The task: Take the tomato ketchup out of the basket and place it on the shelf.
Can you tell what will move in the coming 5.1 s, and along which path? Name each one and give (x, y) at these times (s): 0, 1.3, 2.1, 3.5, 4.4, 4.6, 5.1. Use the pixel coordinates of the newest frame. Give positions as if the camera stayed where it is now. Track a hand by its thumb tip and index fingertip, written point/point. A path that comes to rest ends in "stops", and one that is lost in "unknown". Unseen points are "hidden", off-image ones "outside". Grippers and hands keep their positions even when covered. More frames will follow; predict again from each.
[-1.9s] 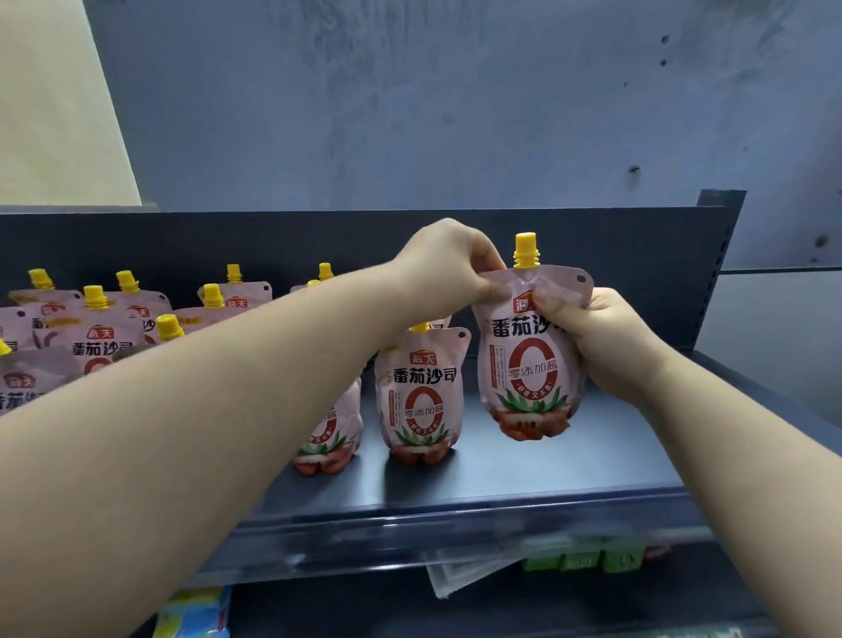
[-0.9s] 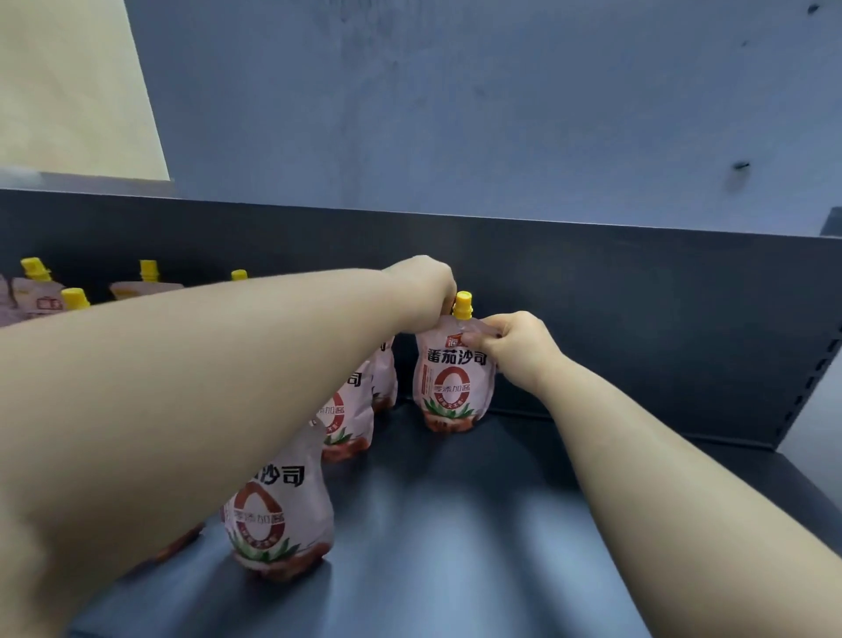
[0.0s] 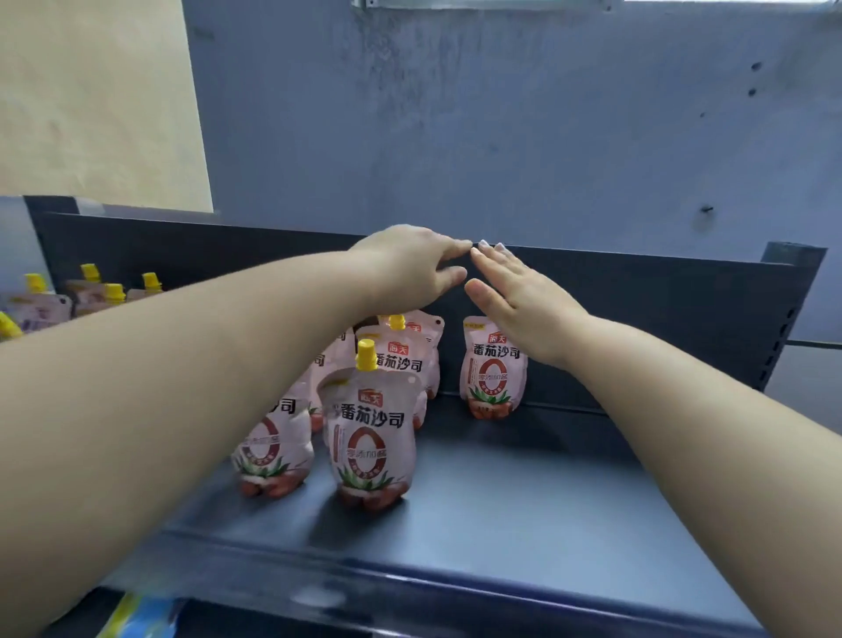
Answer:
left hand: (466, 263)/(475, 231) outside outside outside outside outside outside
right hand: (467, 280)/(471, 243) outside outside outside outside outside outside

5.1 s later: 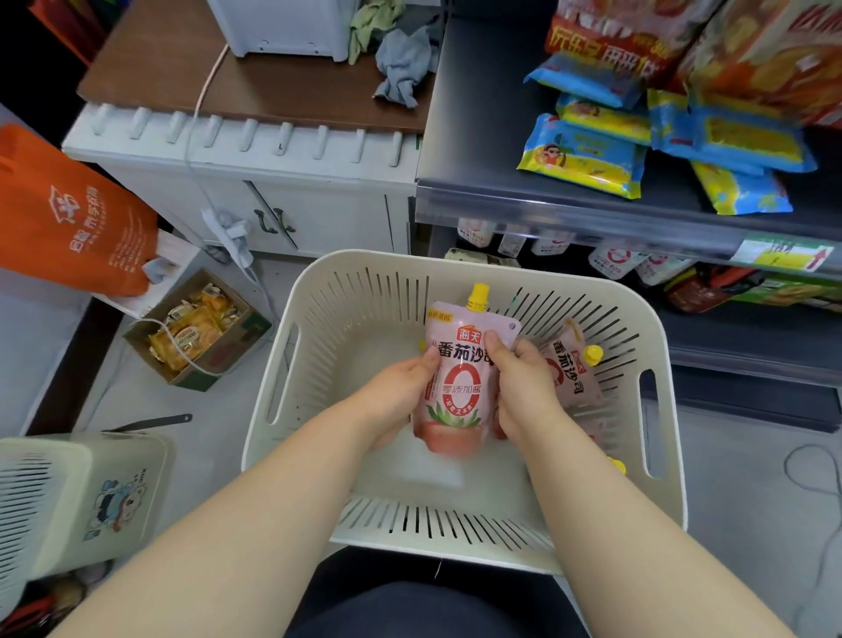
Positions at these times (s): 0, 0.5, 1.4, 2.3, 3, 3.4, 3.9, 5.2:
pink ketchup pouch with yellow cap: (460, 379) (406, 423) (386, 396) (406, 409) (416, 353) (413, 355) (419, 349) (396, 338)
pink ketchup pouch with yellow cap: (497, 424) (458, 377) (461, 377) (467, 412) (475, 357) (478, 366) (483, 353) (459, 349)
left hand: (439, 348)/(459, 366) (387, 389)/(387, 390) (423, 388)/(405, 350) (413, 368)/(405, 376) (413, 339)/(419, 347) (402, 348)/(396, 331) (408, 334)/(414, 331) (378, 309)/(390, 305)
right hand: (482, 337)/(479, 339) (458, 375)/(459, 363) (458, 384)/(454, 343) (448, 366)/(460, 370) (475, 336)/(474, 321) (481, 353)/(489, 337) (492, 341)/(498, 333) (466, 314)/(462, 327)

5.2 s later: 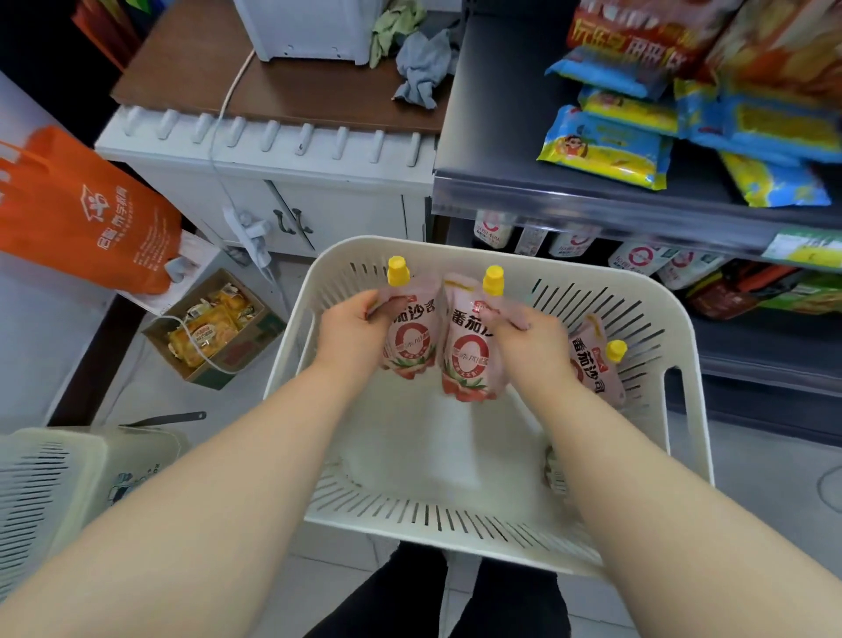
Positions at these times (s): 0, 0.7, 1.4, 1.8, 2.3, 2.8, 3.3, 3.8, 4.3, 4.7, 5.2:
pink ketchup pouch with yellow cap: (409, 329) outside hidden hidden hidden hidden hidden hidden hidden hidden hidden

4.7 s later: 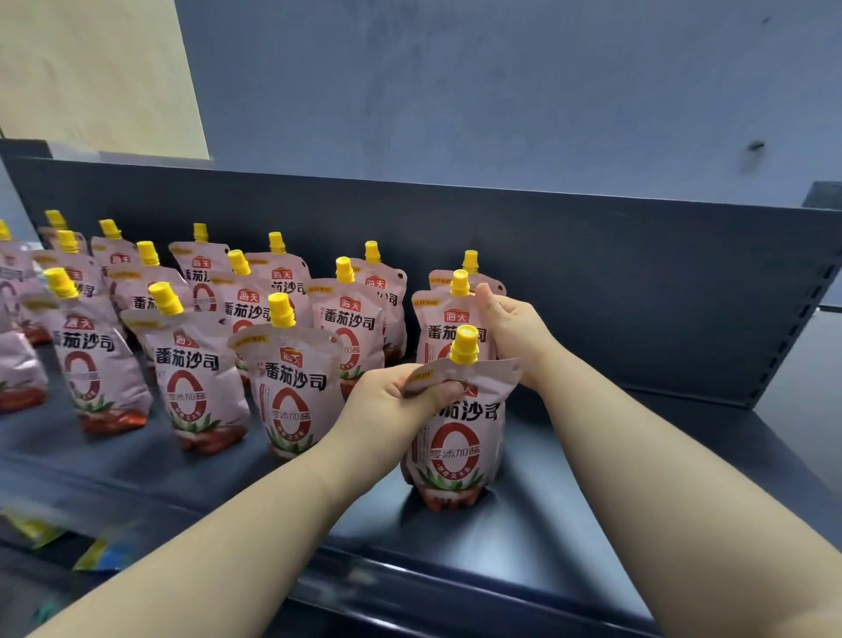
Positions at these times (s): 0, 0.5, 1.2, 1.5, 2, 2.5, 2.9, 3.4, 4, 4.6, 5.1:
pink ketchup pouch with yellow cap: (457, 434) (457, 430) (449, 422) (445, 419) (447, 414) (447, 414) (447, 414) hidden hidden hidden hidden
left hand: (460, 383)/(474, 374) (449, 371)/(466, 369) (433, 363)/(449, 360) (423, 352)/(444, 358) (386, 428)/(376, 386) outside/(262, 522) outside outside outside outside outside
right hand: (474, 285)/(454, 311) (520, 272)/(466, 294) (477, 376)/(464, 370) (472, 374)/(462, 368) (504, 449)/(507, 417) (322, 636)/(358, 515) outside outside outside outside outside

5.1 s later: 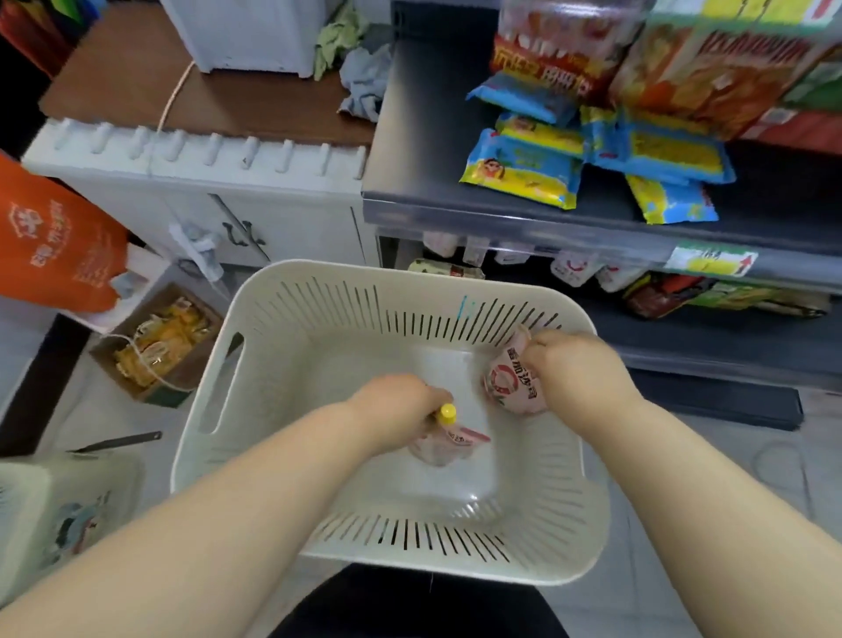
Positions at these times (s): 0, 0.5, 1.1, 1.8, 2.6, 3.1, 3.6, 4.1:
pink ketchup pouch with yellow cap: (445, 442) (374, 401) (397, 362) (368, 424) (376, 357) (373, 362) (379, 357) (430, 308)
pink ketchup pouch with yellow cap: (514, 379) (455, 382) (452, 361) (428, 370) (435, 354) (445, 357) (448, 362) (605, 307)
left hand: (435, 417)/(434, 412) (370, 373)/(369, 368) (400, 344)/(374, 331) (370, 396)/(352, 389) (378, 353)/(378, 326) (372, 352)/(380, 341) (373, 323)/(374, 323) (431, 234)/(438, 236)
right hand: (551, 400)/(541, 374) (461, 349)/(438, 351) (455, 331)/(436, 326) (428, 329)/(416, 316) (436, 369)/(445, 335) (460, 356)/(454, 348) (450, 335)/(453, 341) (638, 232)/(625, 241)

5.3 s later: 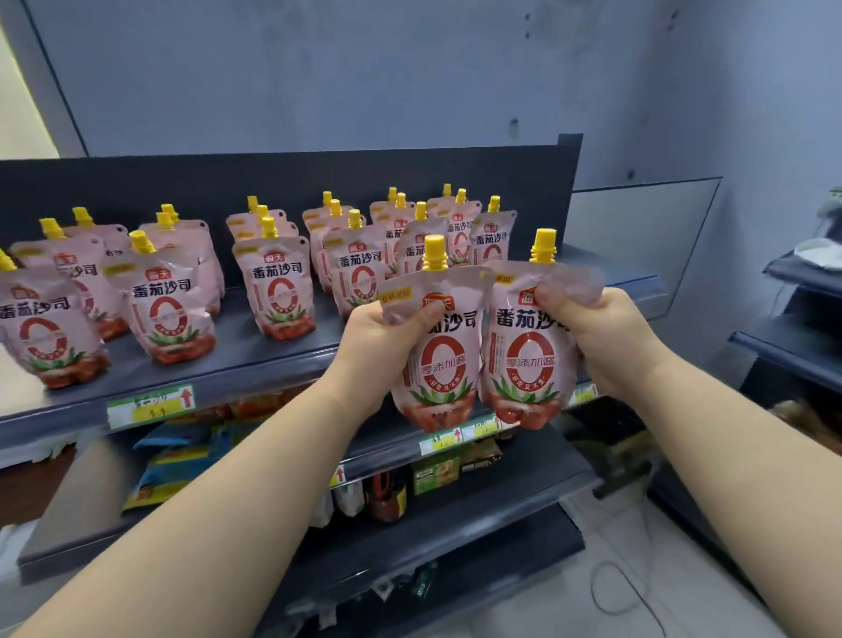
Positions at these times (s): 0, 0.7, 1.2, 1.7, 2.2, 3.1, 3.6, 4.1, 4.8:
pink ketchup pouch with yellow cap: (439, 350) (461, 288) (546, 276) (578, 259) (562, 239) (552, 245) (538, 241) (520, 238) (532, 230)
pink ketchup pouch with yellow cap: (531, 347) (529, 271) (605, 262) (622, 234) (566, 204) (504, 215) (500, 204) stops
left hand: (437, 306)/(447, 303) (461, 253)/(469, 254) (549, 245)/(556, 245) (581, 232)/(584, 232) (564, 216)/(568, 214) (557, 225)/(557, 215) (539, 216)/(541, 207) (510, 216)/(507, 217) (537, 243)/(510, 241)
right hand: (538, 283)/(521, 293) (539, 233)/(528, 238) (613, 230)/(599, 240) (629, 206)/(615, 211) (563, 186)/(557, 191) (501, 203)/(497, 203) (544, 215)/(540, 213) (529, 208)/(527, 207) (561, 195)/(551, 186)

